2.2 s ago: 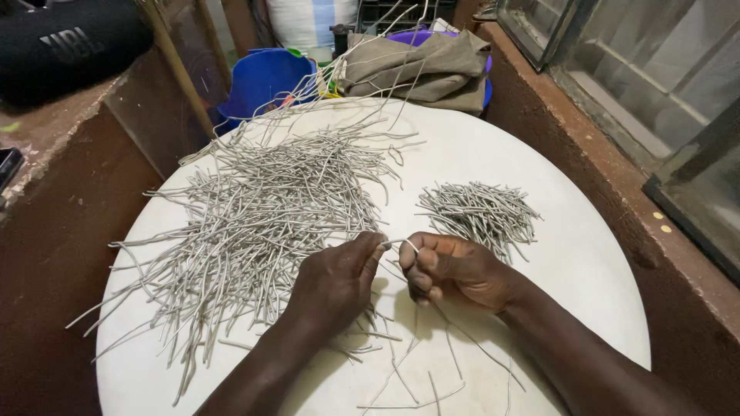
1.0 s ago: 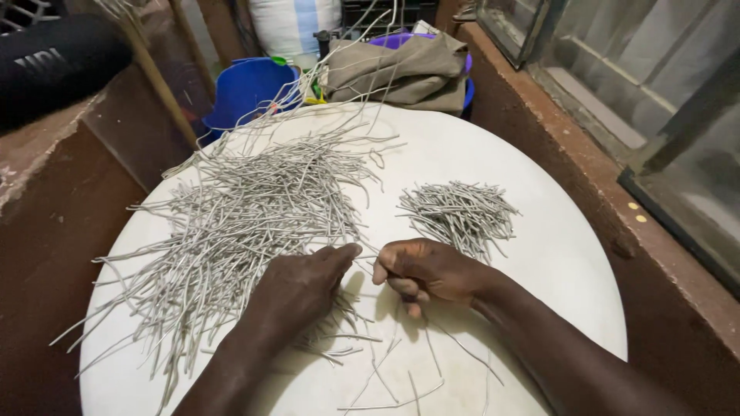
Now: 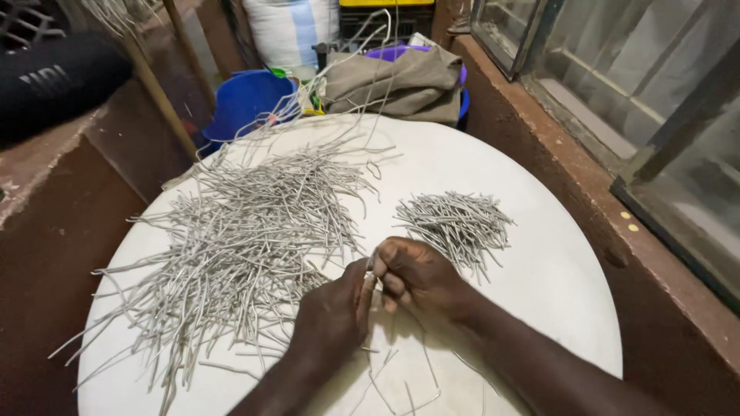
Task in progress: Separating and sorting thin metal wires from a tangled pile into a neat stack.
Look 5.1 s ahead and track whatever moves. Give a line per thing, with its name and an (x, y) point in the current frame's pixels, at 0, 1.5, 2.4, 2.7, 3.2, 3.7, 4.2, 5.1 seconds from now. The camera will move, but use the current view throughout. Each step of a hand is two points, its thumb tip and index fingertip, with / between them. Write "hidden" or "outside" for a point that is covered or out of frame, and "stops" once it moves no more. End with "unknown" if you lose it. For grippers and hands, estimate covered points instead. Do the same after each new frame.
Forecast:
thin grey metal wire: (372, 261) (393, 231) (443, 209) hidden hidden hidden hidden hidden
thin grey metal wire: hidden hidden hidden (369, 172) (379, 204) (367, 229) (344, 220) (334, 221)
left hand: (372, 282)/(376, 264) (345, 281)/(351, 253) (300, 249)/(304, 235) (309, 250)/(314, 235) (311, 247)/(317, 234) (335, 234)/(328, 232) (330, 229)/(336, 246) (329, 237)/(339, 225)
right hand: (378, 238)/(380, 273) (411, 219)/(396, 224) (415, 197)/(422, 197) (361, 203)/(368, 199) (384, 217)/(394, 219) (375, 238)/(379, 234) (358, 224)/(350, 222) (345, 230)/(340, 228)

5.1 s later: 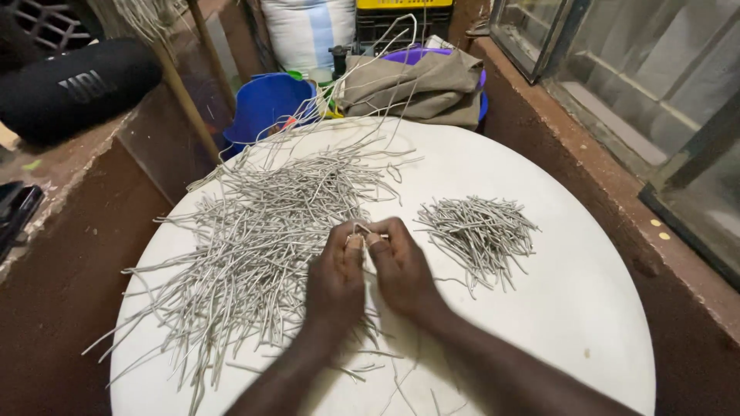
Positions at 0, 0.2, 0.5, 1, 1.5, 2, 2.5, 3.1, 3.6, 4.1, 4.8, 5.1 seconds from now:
thin grey metal wire: (362, 226) (383, 247) (364, 222) (372, 226) (493, 191) hidden hidden hidden hidden hidden hidden hidden
thin grey metal wire: hidden hidden hidden hidden hidden hidden hidden (371, 226) (378, 235) (368, 229) (374, 241) (375, 249)
left hand: (357, 242)/(366, 230) (355, 264)/(367, 249) (357, 237)/(363, 218) (358, 253)/(363, 198) (325, 224)/(324, 210) (316, 196)/(307, 196) (317, 181)/(311, 187) (349, 237)/(349, 240) (363, 243)/(361, 250) (352, 230)/(358, 231) (358, 227)/(363, 231) (362, 249)/(363, 249)
right hand: (373, 236)/(366, 233) (394, 249)/(392, 253) (376, 230)/(372, 225) (373, 237)/(364, 248) (487, 191)/(491, 201) (454, 196)/(460, 190) (438, 199)/(440, 199) (393, 233)/(387, 226) (396, 241)/(388, 236) (389, 235)/(373, 238) (393, 233)/(381, 247) (383, 254)/(395, 274)

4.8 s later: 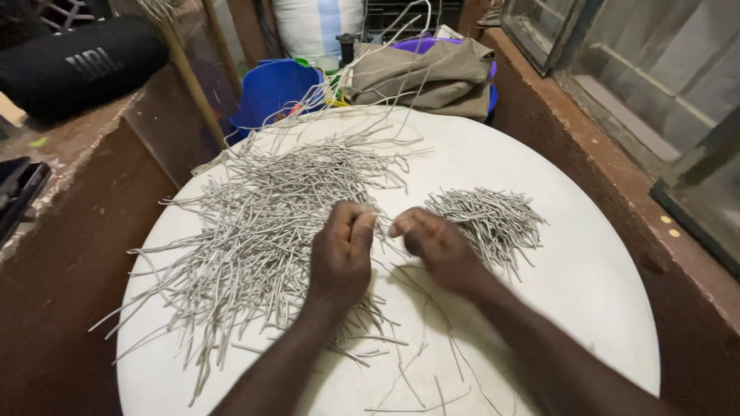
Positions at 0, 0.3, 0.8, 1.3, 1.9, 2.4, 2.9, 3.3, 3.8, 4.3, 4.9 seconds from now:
thin grey metal wire: (384, 229) (384, 237) (376, 231) (393, 250) (393, 265) (388, 266) (384, 243) (393, 249) (490, 199) hidden hidden
left hand: (368, 214)/(373, 218) (371, 236)/(372, 237) (362, 219)/(366, 221) (380, 254)/(377, 252) (375, 274)/(374, 267) (369, 274)/(371, 265) (353, 246)/(371, 244) (373, 249)/(380, 231) (358, 255)/(376, 232) (375, 240)/(386, 233) (300, 212)/(305, 210)
right hand: (403, 221)/(390, 235) (393, 241)/(404, 262) (395, 231)/(382, 245) (411, 260)/(399, 259) (411, 276)/(395, 276) (402, 271)/(408, 280) (414, 251)/(394, 248) (418, 262)/(386, 242) (497, 201)/(490, 192) (384, 249)/(382, 225) (493, 212)/(514, 219)

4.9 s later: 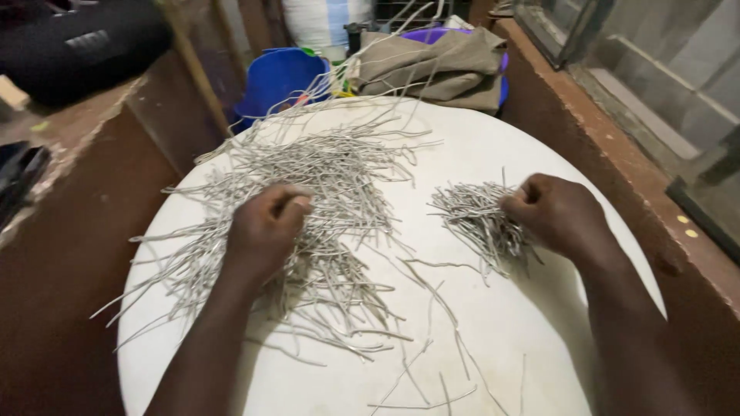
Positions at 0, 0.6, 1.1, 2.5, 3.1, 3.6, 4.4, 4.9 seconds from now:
thin grey metal wire: hidden hidden hidden (413, 214) (414, 196) (415, 206) (409, 198) (421, 224)
left hand: (305, 202)/(310, 200) (293, 219)/(299, 210) (308, 213)/(313, 211) (387, 229)/(389, 236) (404, 241)/(403, 201) (383, 240)/(402, 203) (383, 235)/(393, 198) (372, 266)/(398, 226)
right hand: (503, 206)/(524, 214) (439, 215)/(448, 211) (433, 207)/(439, 209) (427, 211)/(438, 210) (424, 216)/(417, 251) (431, 206)/(451, 246) (427, 205)/(434, 260) (438, 234)/(479, 253)

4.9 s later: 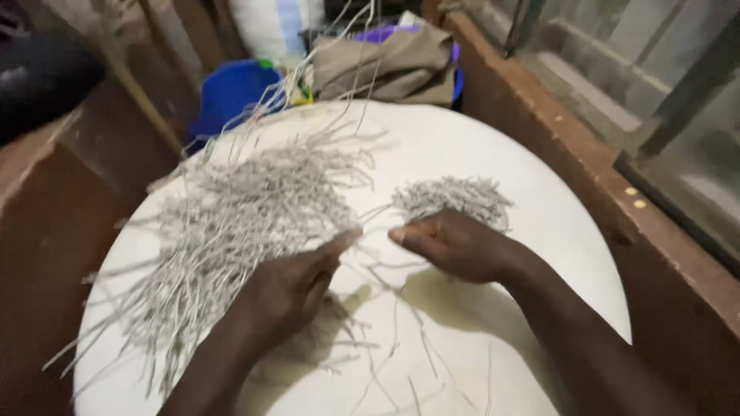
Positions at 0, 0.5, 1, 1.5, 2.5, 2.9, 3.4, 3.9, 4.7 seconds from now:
thin grey metal wire: (375, 229) (370, 236) (360, 225) (360, 250) (351, 253) (348, 239) (358, 274) (331, 250) (346, 239)
left hand: (332, 276)/(352, 233) (318, 280)/(346, 240) (327, 266)/(338, 233) (302, 278)/(321, 242) (334, 265)/(349, 275) (328, 249)/(344, 266) (341, 281)/(330, 293) (311, 237)/(323, 237) (300, 231)/(309, 232)
right hand: (393, 236)/(435, 250) (389, 243)/(432, 254) (381, 231)/(420, 249) (404, 251)/(389, 237) (364, 255)/(361, 252) (366, 243)/(363, 244) (373, 286)/(385, 298) (341, 262)/(331, 280) (352, 255)/(349, 277)

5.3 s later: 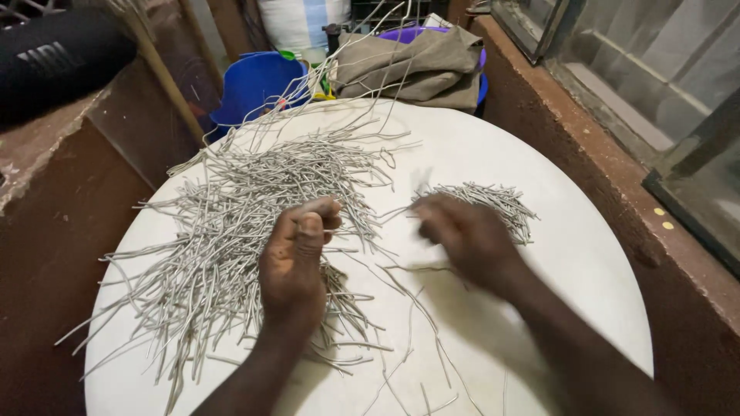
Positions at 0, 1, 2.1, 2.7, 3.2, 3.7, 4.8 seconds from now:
thin grey metal wire: (421, 191) (463, 217) hidden hidden hidden hidden hidden
thin grey metal wire: hidden hidden hidden hidden (348, 244) (369, 250) (364, 237)
left hand: (311, 217)/(333, 204) (278, 200)/(284, 191) (303, 225)/(310, 214) (322, 244)/(321, 244) (330, 242)/(326, 242) (355, 258)/(351, 255) (360, 246)/(353, 248)
right hand: (423, 214)/(415, 215) (427, 204)/(425, 197) (371, 260)/(368, 254) (375, 260)/(372, 255) (371, 259)/(369, 246) (387, 250)/(392, 255) (371, 251)/(366, 248)

